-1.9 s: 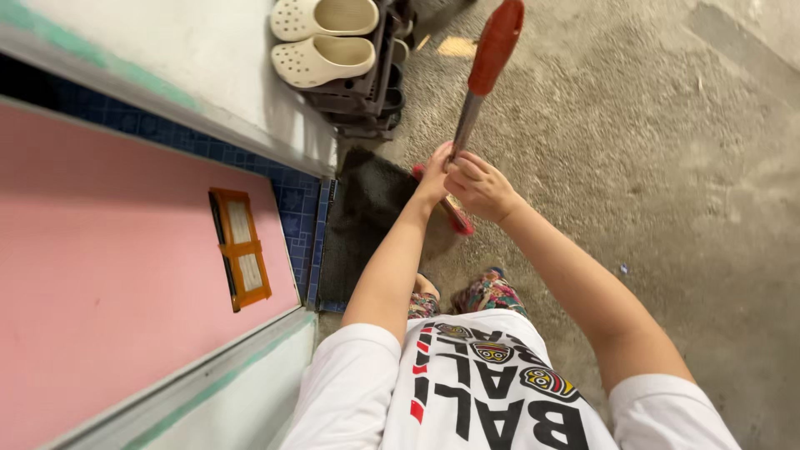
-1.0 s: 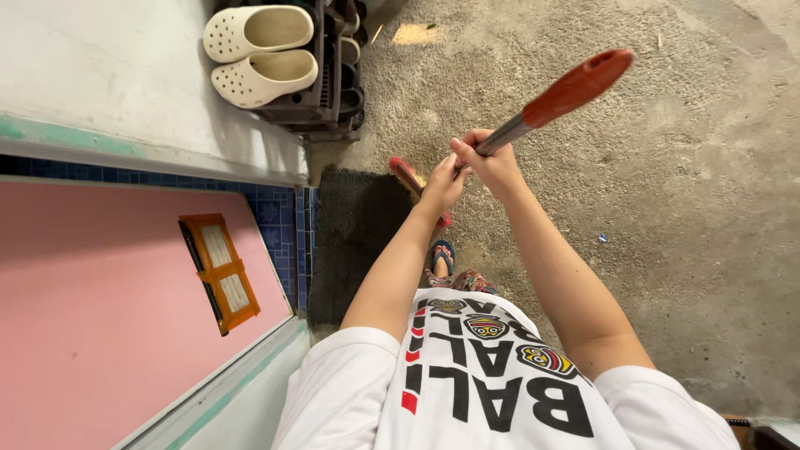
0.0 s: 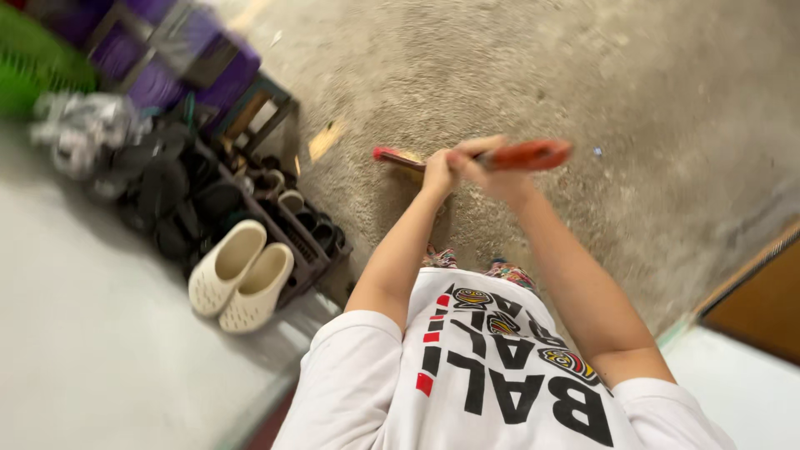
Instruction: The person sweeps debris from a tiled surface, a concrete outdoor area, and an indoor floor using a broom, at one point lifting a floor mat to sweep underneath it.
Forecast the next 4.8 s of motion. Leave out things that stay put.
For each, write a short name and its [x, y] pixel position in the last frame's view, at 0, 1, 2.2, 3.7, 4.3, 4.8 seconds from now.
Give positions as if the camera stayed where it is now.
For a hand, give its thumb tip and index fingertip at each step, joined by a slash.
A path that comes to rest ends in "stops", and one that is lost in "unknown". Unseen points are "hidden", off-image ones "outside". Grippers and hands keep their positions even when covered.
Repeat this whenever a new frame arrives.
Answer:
broom with orange grip and red head: [462, 161] [735, 408] outside outside outside outside
left hand: [464, 162]/[462, 156] [667, 361]/[657, 363] outside outside outside outside
right hand: [447, 157]/[448, 163] outside outside outside outside outside

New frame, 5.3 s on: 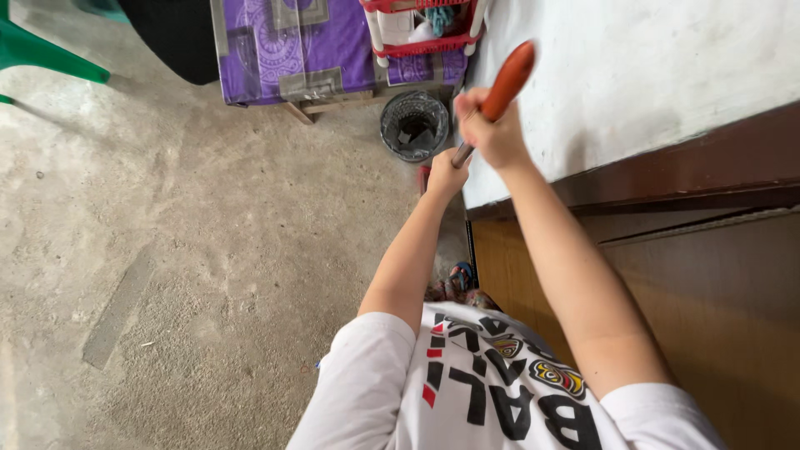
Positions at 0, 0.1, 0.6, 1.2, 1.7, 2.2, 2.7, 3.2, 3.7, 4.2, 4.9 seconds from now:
broom with orange grip and red head: [462, 154] [472, 141] [474, 139] [372, 200] [323, 134] [273, 28] [159, 20] [75, 77] outside outside outside
white crumpled paper scrap: hidden hidden hidden [206, 219] [153, 282] stops
left hand: [468, 156]/[462, 158] [477, 149]/[474, 147] [480, 151]/[479, 151] [371, 204]/[371, 198] [336, 144]/[336, 139] [308, 51]/[303, 44] [197, 49]/[192, 46] [121, 102]/[120, 102] [44, 18]/[44, 15] outside outside
right hand: [458, 92]/[471, 122] [487, 62]/[494, 100] [487, 65]/[493, 102] [397, 166]/[401, 188] [308, 87]/[318, 104] outside outside outside/[10, 26] outside outside outside

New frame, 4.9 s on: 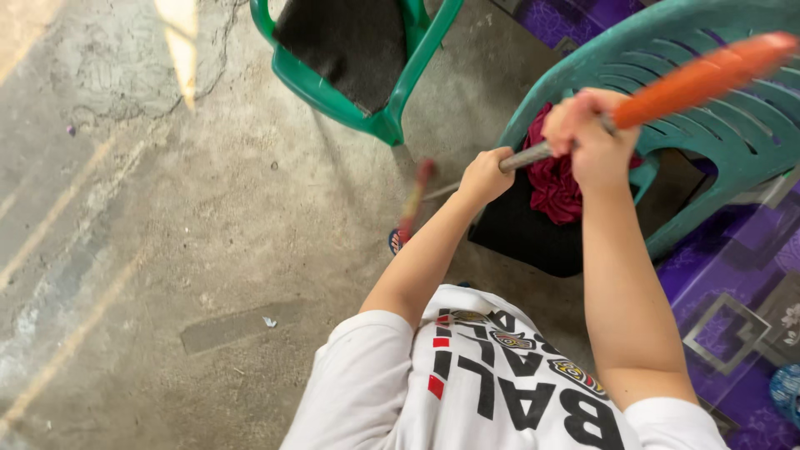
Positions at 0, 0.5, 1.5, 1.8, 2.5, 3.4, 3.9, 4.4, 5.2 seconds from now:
broom with orange grip and red head: [522, 157] [483, 115] [478, 162] [478, 196] [295, 159] [263, 240] [150, 310] [341, 370] outside
left hand: [508, 164]/[507, 164] [467, 137]/[472, 132] [490, 161]/[486, 156] [485, 197]/[470, 197] [306, 167]/[303, 167] [293, 238]/[293, 241] [173, 290]/[179, 289] [359, 346]/[358, 353] outside
right hand: [578, 102]/[568, 138] [554, 27]/[550, 62] [491, 139]/[488, 170] [533, 167]/[517, 191] [281, 151]/[290, 157] [195, 230]/[203, 231] [104, 354]/[109, 339] [289, 401]/[300, 393] outside

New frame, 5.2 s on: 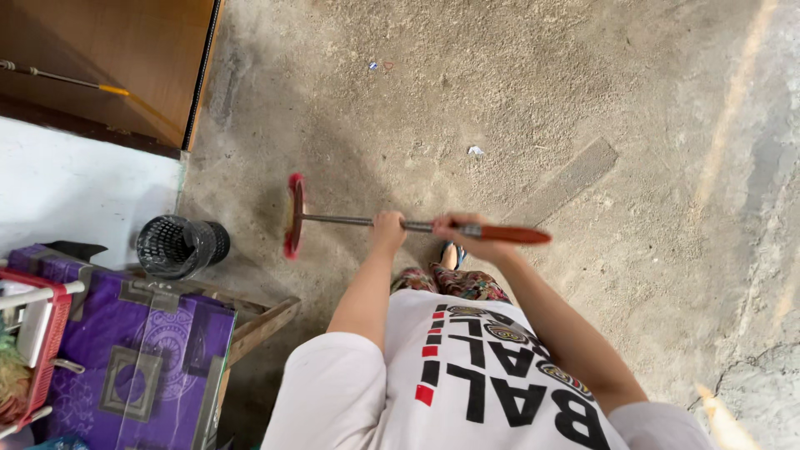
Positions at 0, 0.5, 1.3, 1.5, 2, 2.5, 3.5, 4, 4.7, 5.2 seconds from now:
broom with orange grip and red head: [415, 226] [450, 107] [410, 16] outside outside outside outside [557, 27] outside outside
white crumpled paper scrap: [475, 150] [528, 93] [563, 134] [563, 134] [563, 134] [563, 134] [563, 134] [563, 134] [563, 134] [710, 48]
left hand: [406, 221]/[406, 221] [470, 113]/[474, 107] [445, 34]/[450, 32] outside [448, 31]/[455, 35] outside [468, 3]/[471, 6] [564, 65]/[571, 70] [630, 17]/[624, 25] [713, 18]/[705, 24]
right hand: [434, 234]/[436, 238] [424, 109]/[417, 102] outside outside outside outside outside outside outside outside

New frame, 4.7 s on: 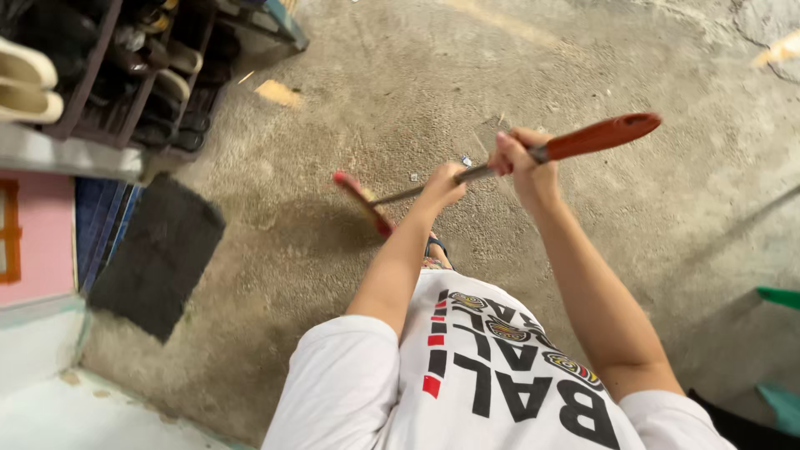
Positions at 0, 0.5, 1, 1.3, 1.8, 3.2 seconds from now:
broom with orange grip and red head: [472, 174] [510, 113] [437, 91] [384, 163] outside outside
white crumpled paper scrap: [466, 160] [481, 87] [545, 33] [545, 33] hidden hidden
left hand: [461, 181]/[465, 185] [504, 129]/[505, 135] [442, 99]/[442, 101] [385, 185]/[381, 175] outside outside
right hand: [501, 138]/[504, 162] [523, 53]/[540, 77] [433, 55]/[452, 66] [386, 134]/[395, 141] outside outside

